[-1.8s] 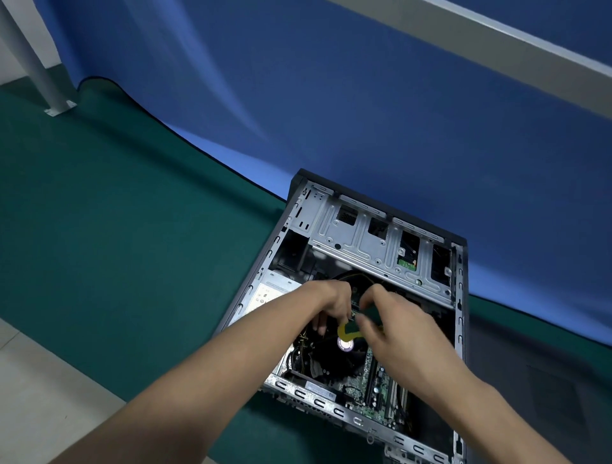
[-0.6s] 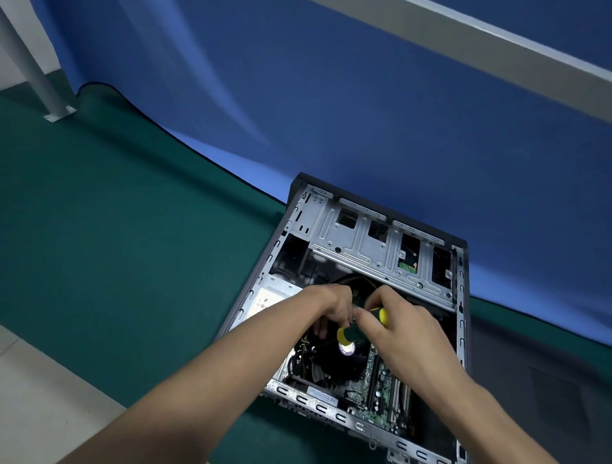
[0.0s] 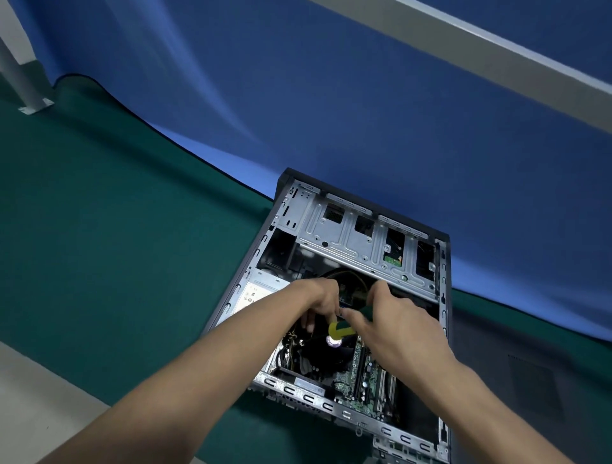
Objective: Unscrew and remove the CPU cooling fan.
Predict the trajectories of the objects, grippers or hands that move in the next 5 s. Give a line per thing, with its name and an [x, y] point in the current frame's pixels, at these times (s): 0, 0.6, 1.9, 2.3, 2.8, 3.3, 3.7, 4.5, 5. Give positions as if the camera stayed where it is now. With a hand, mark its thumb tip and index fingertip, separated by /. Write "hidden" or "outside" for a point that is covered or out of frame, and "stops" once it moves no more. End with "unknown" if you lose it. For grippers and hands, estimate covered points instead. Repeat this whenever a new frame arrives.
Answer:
green and yellow screwdriver: [338, 330] [342, 332] [450, 340] [476, 377] [420, 394] stops
left hand: [327, 321]/[329, 318] [330, 322]/[332, 318] [340, 309]/[337, 301] [365, 361]/[353, 330] [355, 364]/[355, 340] [336, 329]/[334, 325] [313, 300]/[312, 296] [298, 294]/[297, 287] [323, 301]/[323, 305]
right hand: [341, 304]/[366, 300] [348, 297]/[376, 306] [479, 354]/[470, 367] [463, 394]/[466, 411] [416, 404]/[429, 425] [436, 334]/[440, 352] [375, 315]/[366, 303] [366, 320]/[359, 323] [369, 322]/[366, 311]

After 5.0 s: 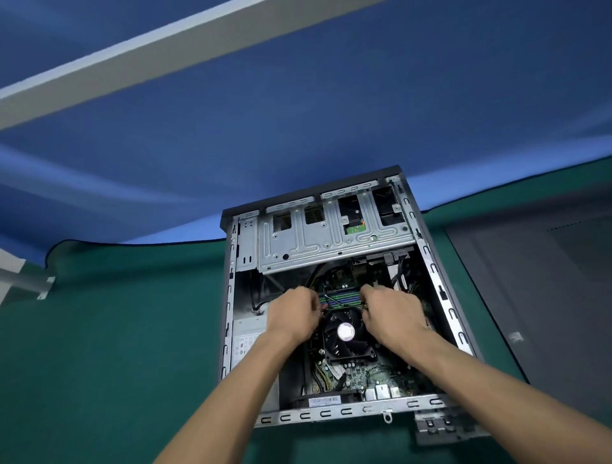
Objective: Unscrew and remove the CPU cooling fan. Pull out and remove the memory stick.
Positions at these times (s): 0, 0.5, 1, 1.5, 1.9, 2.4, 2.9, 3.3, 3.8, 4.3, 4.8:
black CPU cooling fan: [345, 332] [334, 341] [357, 309] [477, 246] [509, 248] [469, 243] [481, 229] stops
black data cable bundle with white tag: [398, 276] [398, 276] [398, 276] [398, 276] [398, 276] [398, 276] [398, 276] [398, 276] [398, 276] [402, 298] [407, 312]
left hand: [314, 307]/[318, 310] [322, 316]/[321, 318] [300, 292]/[304, 305] [388, 246]/[397, 258] [449, 251]/[441, 257] [446, 275]/[449, 268] [442, 256]/[445, 259] [403, 252]/[408, 274] [385, 251]/[390, 269] [397, 253]/[410, 263] [406, 266]/[412, 275]
right hand: [364, 300]/[360, 290] [346, 356]/[328, 308] [353, 339]/[347, 286] [473, 285]/[479, 226] [525, 269]/[511, 230] [495, 248]/[464, 216] [480, 240]/[475, 233] [423, 240]/[429, 232] [407, 233]/[432, 239] stops

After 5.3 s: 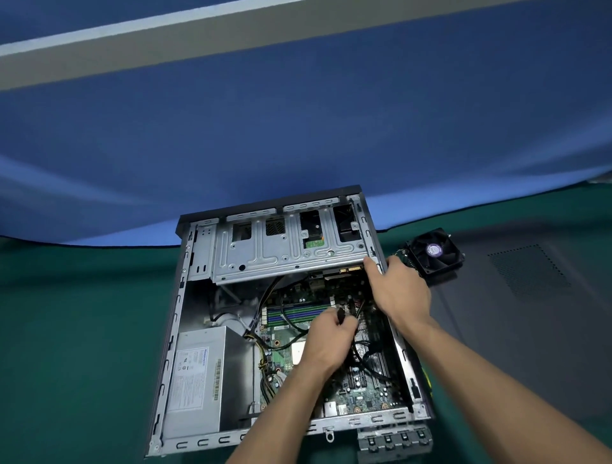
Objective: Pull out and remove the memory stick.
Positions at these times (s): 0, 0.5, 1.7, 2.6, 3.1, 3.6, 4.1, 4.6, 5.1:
black data cable bundle with white tag: [356, 349] [356, 351] [349, 322] [322, 332] [328, 328] [325, 323] [320, 317] [316, 313] [319, 310]
left hand: [350, 316]/[346, 329] [343, 317]/[341, 290] [334, 288]/[346, 281] [299, 293]/[302, 294] [290, 297]/[297, 304] [290, 287]/[294, 279] [287, 279]/[289, 264] [287, 286]/[287, 283] [290, 287]/[289, 280]
right hand: [369, 254]/[385, 264] [372, 249]/[385, 264] [367, 251]/[385, 262] [355, 272]/[354, 248] [351, 279]/[351, 252] [349, 280]/[353, 255] [353, 282]/[354, 257] stops

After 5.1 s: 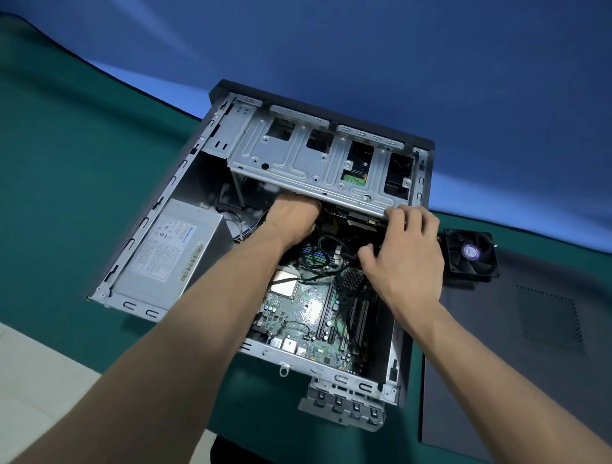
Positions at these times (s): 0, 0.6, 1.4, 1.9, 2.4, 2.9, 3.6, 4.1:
black data cable bundle with white tag: [320, 254] [319, 251] [394, 206] [524, 297] [512, 352] [477, 330] [448, 341] [448, 341]
left hand: [302, 216]/[305, 209] [308, 214]/[305, 208] [335, 167]/[361, 153] [494, 217]/[489, 234] [467, 267]/[450, 283] [449, 273]/[451, 285] [353, 257]/[357, 254] [362, 254]/[359, 248]
right hand: [373, 243]/[392, 215] [375, 241]/[382, 220] [420, 129]/[360, 171] [493, 226]/[509, 263] [518, 297]/[530, 326] [486, 278]/[485, 294] [429, 222]/[415, 233] [441, 222]/[417, 239]

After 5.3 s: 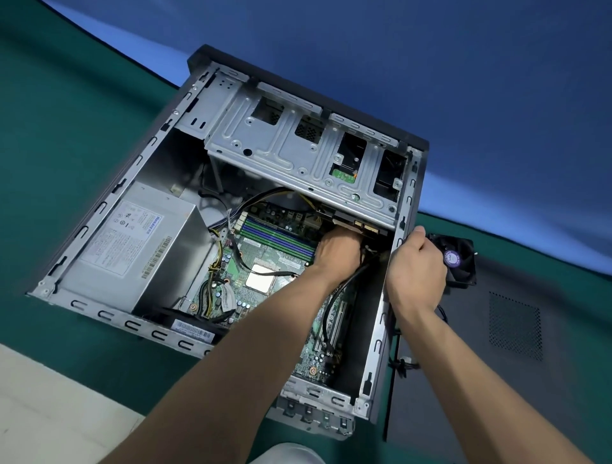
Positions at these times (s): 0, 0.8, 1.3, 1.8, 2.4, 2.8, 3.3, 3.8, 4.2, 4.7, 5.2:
flat black power cable: [273, 274] [273, 274] [273, 274] [273, 274] [299, 244] [275, 202] [225, 107] [147, 73] [155, 108] [162, 142] [162, 142]
black cable with white connector: hidden hidden hidden hidden hidden hidden hidden [206, 95] [190, 102] [199, 95] [205, 96]
left hand: [351, 249]/[347, 259] [340, 252]/[346, 260] [343, 248]/[348, 253] [346, 249]/[346, 254] [316, 234]/[313, 242] [309, 188]/[315, 202] [250, 7]/[252, 11] [127, 56]/[130, 66] [148, 107]/[142, 124] [164, 129]/[156, 146] [195, 162]/[189, 179]
right hand: [426, 228]/[397, 249] [427, 227]/[401, 248] [426, 228]/[400, 247] [426, 228]/[401, 246] [426, 231]/[400, 252] [412, 226]/[425, 221] [183, 207]/[179, 172] outside/[171, 22] outside/[115, 25] [159, 54]/[152, 73] [279, 220]/[266, 231]

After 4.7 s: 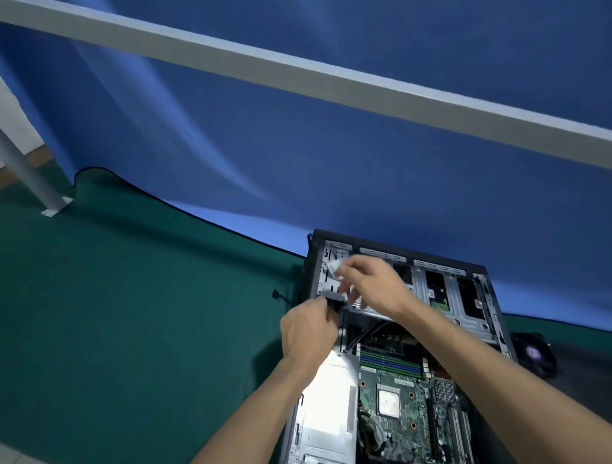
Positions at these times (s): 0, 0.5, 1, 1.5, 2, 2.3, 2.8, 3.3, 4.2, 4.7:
multicolored motherboard power cable: [368, 331] [368, 331] [368, 331] [376, 327] [378, 328] [378, 327] [383, 323] [401, 349] [323, 324] [324, 296]
left hand: [326, 303]/[324, 316] [351, 323]/[342, 334] [364, 336]/[354, 351] [360, 334]/[351, 350] [360, 333]/[352, 350] [361, 333]/[351, 349] [361, 334]/[352, 349] [381, 349]/[387, 336] [303, 288]/[303, 314] [380, 326]/[375, 334]
right hand: [338, 265]/[335, 277] [406, 352]/[401, 363] [405, 341]/[410, 363] [414, 349]/[414, 367] [403, 338]/[415, 366] [401, 337]/[420, 365] [389, 342]/[408, 369] [408, 347]/[421, 348] [384, 358]/[381, 350] [407, 376]/[404, 378]

